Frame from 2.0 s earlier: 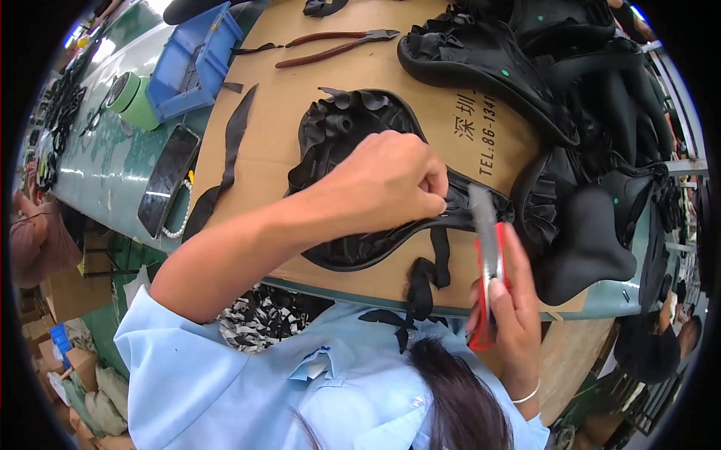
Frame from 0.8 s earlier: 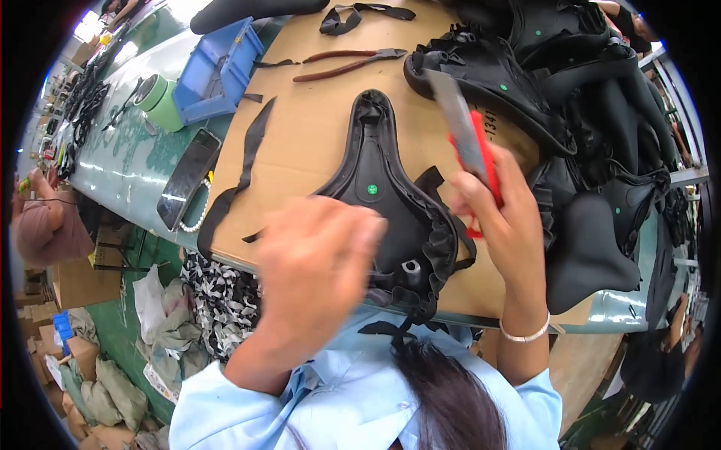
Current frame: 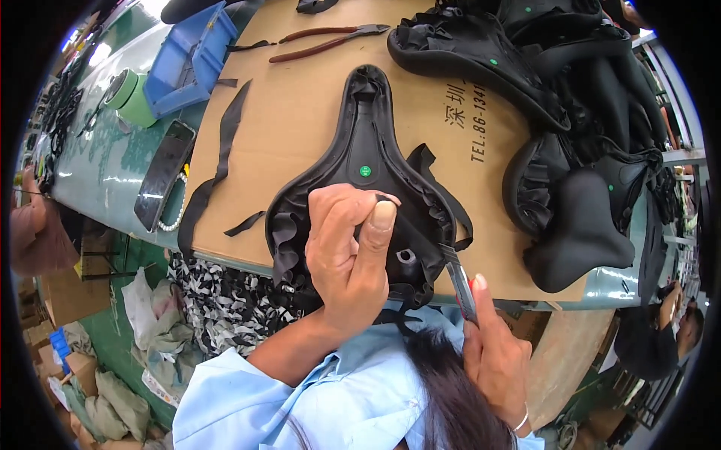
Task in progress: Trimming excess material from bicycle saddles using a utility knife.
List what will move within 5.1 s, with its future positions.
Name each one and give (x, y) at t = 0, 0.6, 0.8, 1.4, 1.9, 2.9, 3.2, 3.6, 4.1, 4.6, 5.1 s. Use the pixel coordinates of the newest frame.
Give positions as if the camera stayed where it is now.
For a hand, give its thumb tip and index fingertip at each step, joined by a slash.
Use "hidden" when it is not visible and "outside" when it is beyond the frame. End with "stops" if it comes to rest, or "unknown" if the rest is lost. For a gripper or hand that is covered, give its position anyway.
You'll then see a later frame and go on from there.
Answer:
red utility knife: (463, 292) (442, 194) (449, 171) (444, 224) (445, 250) (467, 255) (473, 284) (456, 312) (598, 217) (479, 239) (478, 234)
black bicycle saddle: (363, 202) (334, 189) (318, 194) (341, 188) (336, 177) (363, 259) (392, 271) (392, 260) (364, 169) outside outside
black strip of saddle cover: hidden (351, 76) (360, 84) (383, 104) (400, 120) (323, 91) (279, 148) (255, 123) hidden hidden hidden
left hand: (387, 211)/(381, 211) (371, 28)/(379, 53) (413, 122)/(382, 114) (365, 51)/(376, 51) (395, 85)/(377, 95) unknown
right hand: (470, 325)/(473, 275) (454, 223)/(450, 167) (462, 205)/(453, 149) (461, 256)/(457, 198) (446, 269)/(449, 219) (479, 297)/(474, 239) (465, 319)/(492, 275) (463, 333)/(489, 289) (555, 203)/(587, 188) (442, 211)/(459, 193) (438, 191)/(453, 179)

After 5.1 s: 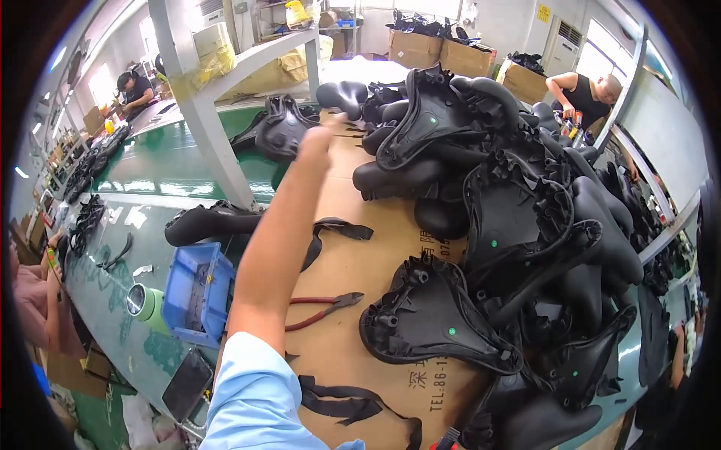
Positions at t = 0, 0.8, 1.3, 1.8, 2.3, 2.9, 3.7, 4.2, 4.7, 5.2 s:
red utility knife: (448, 440) (456, 425) (447, 431) (408, 427) outside outside outside outside outside (419, 449)
black bicycle saddle: (430, 118) (336, 411) (345, 422) (335, 422) (330, 445) (344, 436) (335, 438) (322, 449) (328, 436) (334, 423)
left hand: (339, 116)/(335, 129) (391, 449)/outside (387, 401)/(375, 401) (377, 412)/(371, 415) (356, 420)/(357, 415) (362, 447)/(357, 441) (386, 436)/(376, 430) (393, 427)/(368, 428) (358, 405)/(354, 395) (313, 367)/(308, 351)
right hand: (415, 412)/(430, 397) (435, 440)/(446, 427) (442, 445)/(454, 422) (423, 438)/(414, 414) outside outside outside/(447, 449) outside outside/(427, 427) outside/(408, 440)

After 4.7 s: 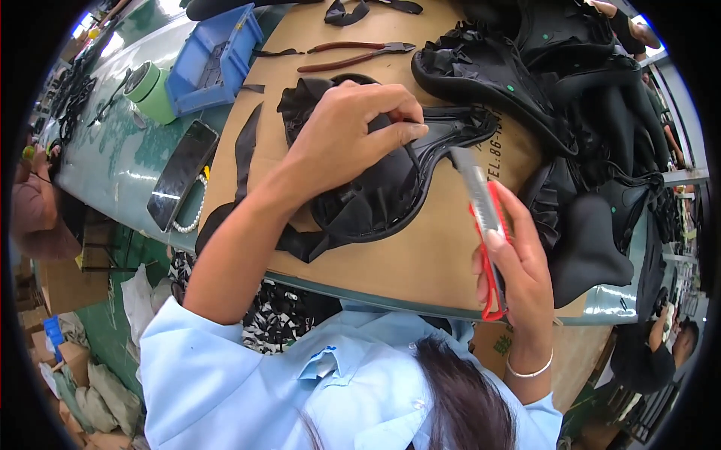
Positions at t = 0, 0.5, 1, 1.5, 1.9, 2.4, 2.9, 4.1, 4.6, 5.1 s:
red utility knife: (487, 231) (482, 221) (493, 189) (483, 270) (486, 216) (470, 181) (463, 223) (489, 190) (487, 274) (515, 301)
black bicycle saddle: (377, 163) (384, 156) (356, 209) (364, 215) (361, 184) (343, 182) (363, 174) (389, 266) (395, 285) (395, 281)
black strip of saddle cover: hidden hidden hidden hidden (448, 174) (430, 151) (413, 129) (391, 151) (345, 107) (245, 43)
left hand: (413, 131)/(408, 119) (357, 81)/(350, 70) (445, 235)/(425, 224) (425, 231)/(416, 244) (453, 189)/(430, 184) (444, 143)/(415, 116) (443, 41)/(444, 47) (390, 152)/(383, 166) outside/(207, 16) (262, 90)/(237, 53)
right hand: (496, 234)/(489, 193) (467, 248)/(463, 213) (487, 225)/(495, 184) (502, 297)/(488, 245) (507, 243)/(498, 199) (485, 206)/(479, 156) (485, 252)/(472, 198) (512, 206)/(478, 164) (498, 311)/(494, 258) (476, 321)/(514, 271)

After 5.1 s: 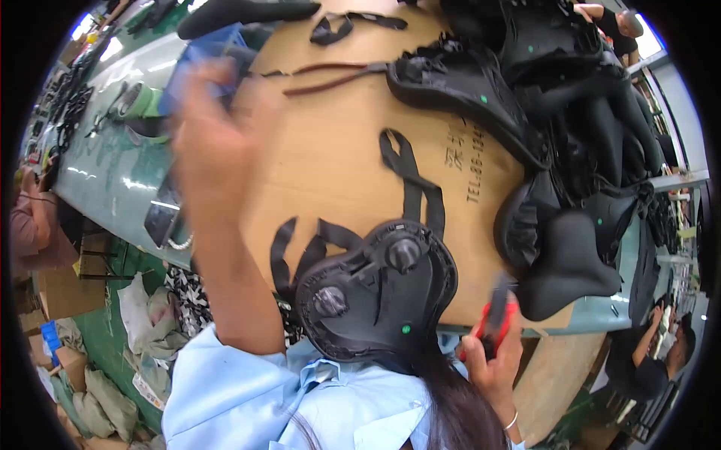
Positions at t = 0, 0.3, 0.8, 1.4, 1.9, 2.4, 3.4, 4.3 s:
red utility knife: (493, 317) (520, 202) (513, 262) (546, 288) (487, 250) (450, 236) (445, 312) (510, 301)
black bicycle saddle: (377, 298) (372, 261) outside outside hidden hidden hidden hidden
black bicycle saddle: (462, 88) (462, 88) (462, 88) (417, 113) (374, 209) (373, 208) (379, 217) (385, 204)
black strip of saddle cover: (231, 73) (265, 119) stops
left hand: (245, 125)/(221, 90) (343, 232)/(359, 193) outside (396, 84)/(396, 43) (431, 212)/(411, 201) (415, 223)/(403, 225) (381, 263)/(385, 248) (422, 238)/(412, 230)
right hand: (456, 336)/(493, 289) (466, 258)/(511, 192) (493, 267)/(514, 243) (518, 279)/(538, 260) (466, 270)/(484, 246) (457, 267)/(459, 222) (461, 336)/(464, 305) (517, 323)/(497, 284)

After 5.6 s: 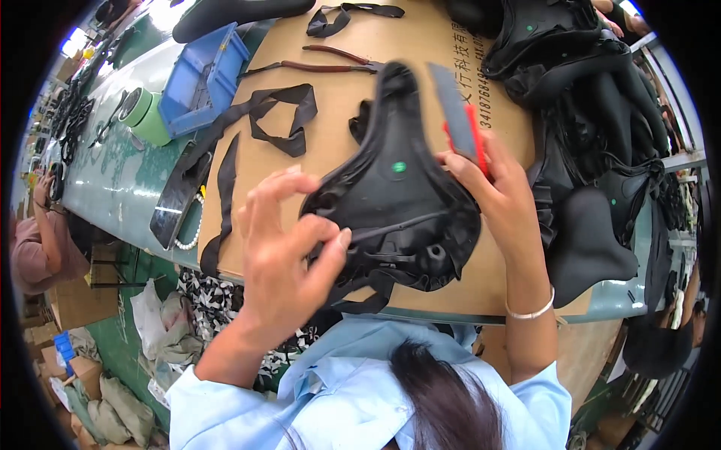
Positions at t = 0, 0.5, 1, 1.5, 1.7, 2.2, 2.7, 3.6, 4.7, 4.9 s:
red utility knife: (462, 126) (513, 226) (477, 259) (475, 182) (466, 199) (456, 249) (472, 252) (464, 218) (518, 256) (500, 177)
black bicycle saddle: (392, 197) (378, 193) (387, 194) (368, 184) (351, 181) (407, 155) (361, 184) (369, 264) (375, 258) (387, 239)
black strip of saddle cover: hidden hidden hidden hidden hidden (392, 23) (433, 158) (367, 127) (274, 146) (331, 187)
left hand: (339, 234)/(327, 230) (449, 218)/(429, 213) (421, 197)/(419, 210) (432, 143)/(422, 134) (437, 133)/(420, 137) outside (432, 153)/(411, 152) (342, 50)/(354, 94) (269, 155)/(249, 127) (345, 203)/(325, 124)
right hand: (456, 156)/(458, 143) (517, 246)/(526, 200) (500, 302)/(488, 246) (500, 214)/(483, 162) (476, 227)/(474, 172) (466, 271)/(483, 216) (474, 265)/(471, 213) (494, 248)/(465, 194) (468, 285)/(510, 234) (446, 222)/(483, 169)

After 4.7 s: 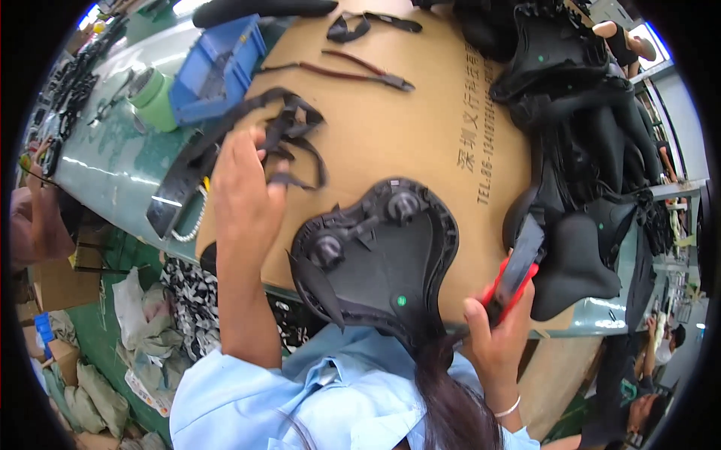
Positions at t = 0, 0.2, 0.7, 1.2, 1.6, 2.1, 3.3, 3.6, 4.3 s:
red utility knife: (510, 276) (501, 204) (523, 254) (482, 263) (489, 260) (504, 259) (471, 264) (480, 312) (471, 310)
black bicycle saddle: (377, 270) (392, 253) outside outside hidden hidden hidden hidden hidden
black bicycle saddle: hidden outside outside outside outside (417, 199) (403, 205) (409, 202) (412, 205)
black strip of saddle cover: (293, 152) (347, 200) outside (449, 116) stops
left hand: (285, 160)/(269, 130) (359, 216)/(348, 138) outside (446, 8)/outside outside (401, 169)/(387, 159) (444, 242)/(430, 242) (445, 225)/(435, 222) (421, 260)/(419, 250)
right hand: (463, 300)/(504, 255) (448, 241)/(485, 195) (498, 259)/(519, 237) (458, 268)/(471, 260) (468, 268)/(482, 252) (481, 277)/(497, 256) (481, 285)/(480, 244) (492, 339)/(494, 297) (483, 330)/(489, 304)

